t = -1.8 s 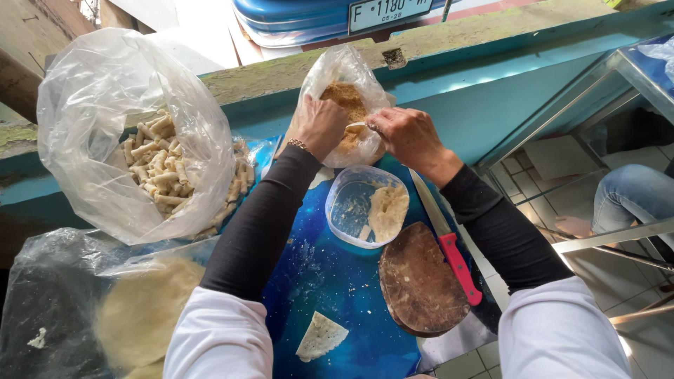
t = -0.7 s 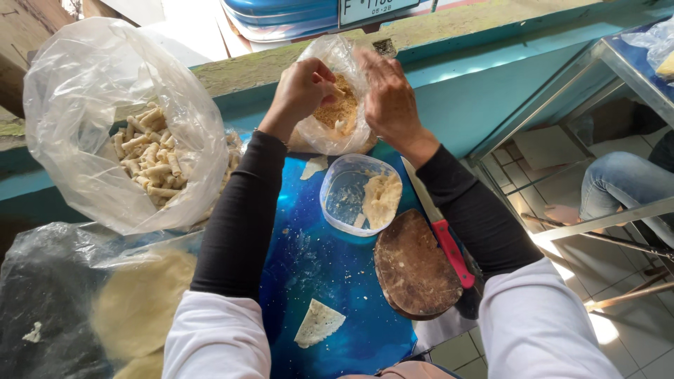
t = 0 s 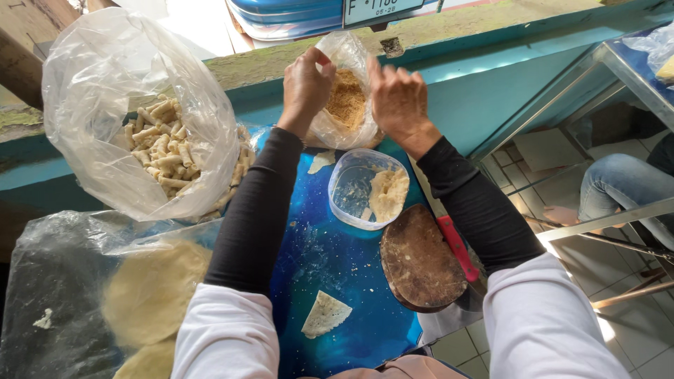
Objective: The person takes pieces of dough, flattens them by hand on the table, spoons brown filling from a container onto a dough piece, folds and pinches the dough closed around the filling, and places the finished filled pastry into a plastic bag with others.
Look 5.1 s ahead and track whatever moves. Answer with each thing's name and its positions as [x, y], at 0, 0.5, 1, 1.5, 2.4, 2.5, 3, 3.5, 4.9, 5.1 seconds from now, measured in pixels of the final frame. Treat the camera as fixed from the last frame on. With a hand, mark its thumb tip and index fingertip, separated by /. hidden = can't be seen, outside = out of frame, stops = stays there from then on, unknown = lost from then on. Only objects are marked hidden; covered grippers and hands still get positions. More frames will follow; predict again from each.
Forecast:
small plastic spoon: hidden hidden [346, 90] [343, 100] [362, 88] [363, 85] [361, 88] [354, 238] [344, 289] [355, 226]
small rolled pastry: hidden hidden hidden [318, 75] [176, 115] hidden hidden hidden hidden hidden
left hand: [336, 64]/[328, 61] [330, 53]/[317, 68] [321, 74]/[328, 76] [331, 78]/[329, 75] [170, 118]/[171, 106] [166, 124]/[165, 114] [159, 151]/[161, 129] [211, 272]/[207, 267] [315, 329]/[314, 316] [313, 329]/[312, 322]
right hand: [373, 82]/[370, 56] [330, 112]/[327, 109] [341, 103]/[350, 99] [340, 112]/[348, 109] [376, 76]/[376, 77] [381, 75]/[381, 78] [384, 76]/[383, 78] [370, 217]/[366, 219] [356, 283]/[352, 276] [388, 208]/[378, 213]

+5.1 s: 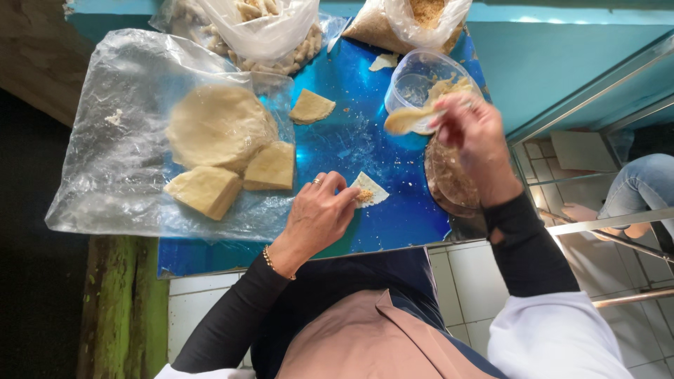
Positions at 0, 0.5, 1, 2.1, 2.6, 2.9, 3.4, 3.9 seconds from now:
left hand: [353, 203]/[355, 194] [339, 193]/[330, 194] [345, 203]/[337, 200] [358, 202]/[356, 198] [356, 202]/[356, 197] [355, 193]/[354, 190] [354, 190]/[354, 187] [356, 182]/[353, 179]
right hand: [455, 99]/[442, 105] [426, 13]/outside [381, 197]/[387, 188] [365, 205]/[365, 190] [365, 206]/[367, 191] [364, 197]/[367, 191] [371, 206]/[367, 188] [367, 182]/[370, 171]

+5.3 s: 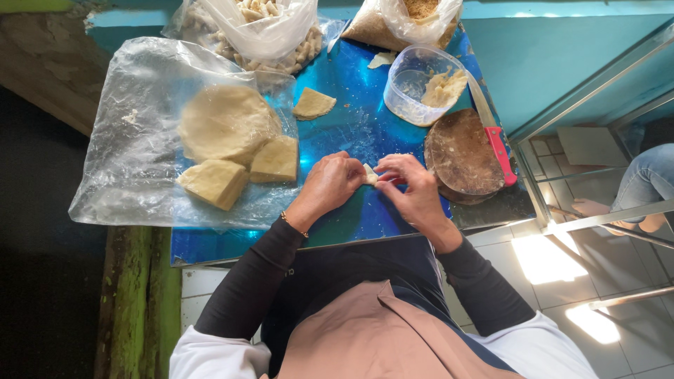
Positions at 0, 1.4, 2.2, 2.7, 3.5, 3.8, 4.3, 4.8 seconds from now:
left hand: [361, 176]/[361, 176] [361, 178]/[359, 178] [358, 173]/[358, 172] [360, 168]/[357, 163] [358, 152]/[349, 167] [365, 159]/[353, 166] [300, 98]/[301, 97] [287, 110]/[292, 100]
right hand: [378, 183]/[380, 168] [368, 175]/[372, 174] [372, 176]/[372, 164] [369, 173]/[369, 162] outside [319, 106]/[317, 99] [317, 95]/[318, 93] [311, 111]/[314, 103]

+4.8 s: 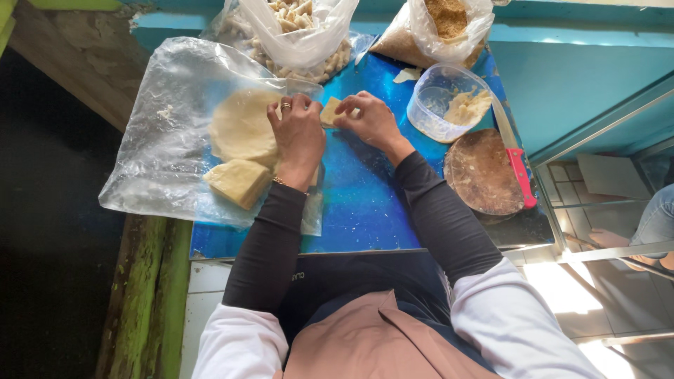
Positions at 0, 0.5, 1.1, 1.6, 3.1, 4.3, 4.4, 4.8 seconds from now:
thin triangular dough wrapper: hidden hidden [335, 111] [374, 94] [382, 188] stops
left hand: [314, 121]/[319, 111] [314, 118]/[320, 111] [318, 122]/[323, 118] [322, 130]/[323, 131] [357, 196]/[361, 198] [358, 197]/[362, 198] [358, 198]/[363, 198] [359, 210]/[361, 205]
right hand: [336, 123]/[340, 115] [336, 120]/[338, 116] [336, 110]/[339, 108] [385, 84]/[383, 84] [460, 137]/[453, 122] [409, 186]/[381, 176] [413, 191]/[389, 186] [469, 32]/[470, 23]

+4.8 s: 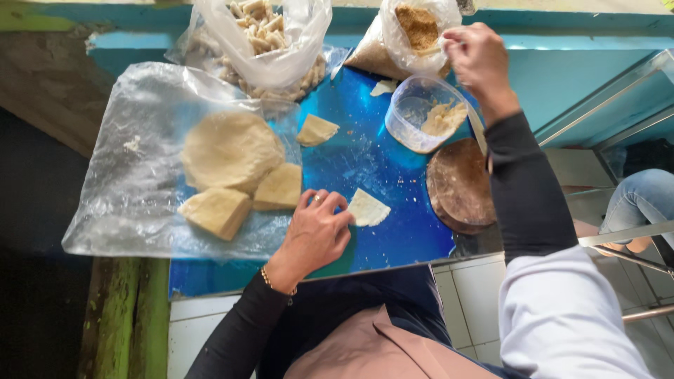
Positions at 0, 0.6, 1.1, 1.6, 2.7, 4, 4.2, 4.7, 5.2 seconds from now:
small plastic spoon: [444, 43] [429, 44] [441, 41] [439, 44] [383, 198] [443, 31] hidden hidden hidden
left hand: [345, 230]/[347, 226] [344, 228]/[343, 224] [346, 231]/[345, 227] [346, 229]/[346, 226] [353, 224]/[365, 205] [342, 221]/[348, 208] [341, 216]/[344, 208] [343, 218]/[335, 215] [346, 213]/[343, 209]
right hand: [440, 47]/[441, 38] [441, 27]/[439, 32] [464, 28]/[462, 32] [463, 32]/[461, 35] [406, 193]/[402, 188] [463, 23]/[454, 20] [439, 35]/[428, 15] [386, 212]/[389, 204] [376, 210]/[379, 200]

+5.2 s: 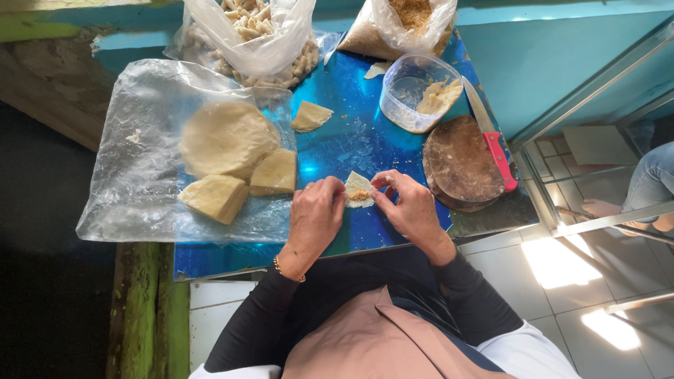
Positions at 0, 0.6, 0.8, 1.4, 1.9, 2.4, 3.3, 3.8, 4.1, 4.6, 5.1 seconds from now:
thin triangular dough wrapper: [359, 192] [357, 183] [358, 182] [355, 182] [358, 180] [361, 177] [356, 163] hidden hidden hidden hidden
thin triangular dough wrapper: hidden hidden hidden hidden hidden hidden hidden hidden hidden [332, 78] [365, 180]
left hand: [343, 196]/[340, 192] [353, 198]/[349, 197] [350, 191]/[350, 190] [348, 186]/[346, 180] [350, 177]/[347, 176] [351, 177]/[349, 178] [348, 157]/[347, 163] [357, 166]/[349, 177] [357, 168]/[348, 172] [325, 137]/[319, 119] [344, 182]/[351, 177]
right hand: [373, 191]/[375, 182] [364, 210]/[361, 193] [361, 194]/[364, 188] [360, 194]/[361, 188] [361, 189]/[363, 179] [364, 184]/[363, 175] [359, 166]/[350, 151] unknown

